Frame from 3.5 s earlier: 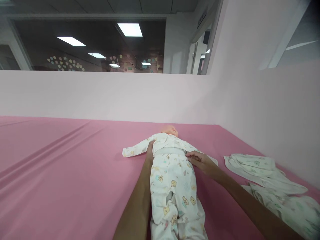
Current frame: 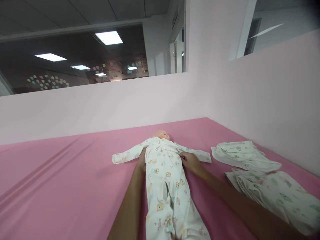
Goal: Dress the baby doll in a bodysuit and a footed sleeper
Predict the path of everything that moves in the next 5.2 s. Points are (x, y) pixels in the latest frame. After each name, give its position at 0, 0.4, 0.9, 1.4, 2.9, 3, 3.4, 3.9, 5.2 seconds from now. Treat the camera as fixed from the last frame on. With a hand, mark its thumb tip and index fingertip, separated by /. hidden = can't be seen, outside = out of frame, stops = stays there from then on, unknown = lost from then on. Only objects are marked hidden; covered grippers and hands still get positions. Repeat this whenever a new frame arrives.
cartoon-print baby pants: (167, 185) (168, 192) stops
cartoon-print long-sleeved baby top: (162, 143) (162, 145) (160, 150) (162, 148) (160, 156) (160, 156) (161, 155) (157, 153) (162, 158)
left hand: (155, 138)/(160, 139) (150, 149)/(155, 154) (142, 163)/(140, 168) (145, 156)/(145, 162) (141, 181)/(141, 187) (141, 182)/(141, 188) (155, 171)/(159, 169) (161, 170)/(163, 177) (156, 144)/(157, 146)
right hand: (180, 158)/(179, 162) (182, 155)/(183, 151) (190, 157)/(191, 160) (186, 157)/(190, 166) (184, 172)/(188, 179) (184, 173)/(188, 180) (181, 166)/(176, 166) (163, 151)/(164, 153) (165, 142)/(167, 144)

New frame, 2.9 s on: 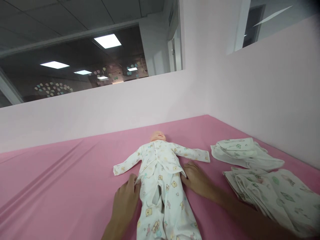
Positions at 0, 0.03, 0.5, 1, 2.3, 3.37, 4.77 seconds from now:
left hand: (136, 183)/(136, 189) (136, 184)/(137, 190) (149, 173)/(153, 171) (153, 172)/(155, 179) (152, 145)/(153, 147) (151, 151)/(153, 147) (150, 163)/(155, 159)
right hand: (181, 173)/(185, 180) (181, 174)/(184, 181) (175, 167)/(170, 167) (157, 152)/(159, 154) (161, 143)/(164, 145) (158, 149)/(159, 151) (160, 161)/(162, 164)

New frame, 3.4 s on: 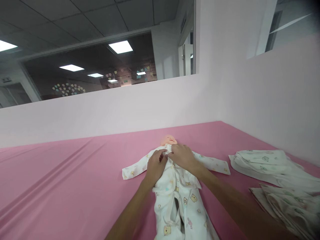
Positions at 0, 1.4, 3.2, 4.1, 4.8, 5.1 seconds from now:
baby doll: (172, 168) (172, 168) (173, 166) (178, 160) stops
cartoon-print long-sleeved baby top: (170, 164) (171, 158) (162, 159) hidden (150, 177) (150, 176)
left hand: (166, 155)/(168, 151) (166, 168)/(172, 165) (148, 156)/(147, 154) unknown
right hand: (174, 154)/(174, 156) (176, 167)/(179, 171) (161, 154)/(159, 150) (159, 158)/(153, 153) (144, 165)/(143, 164) (144, 161)/(143, 157)

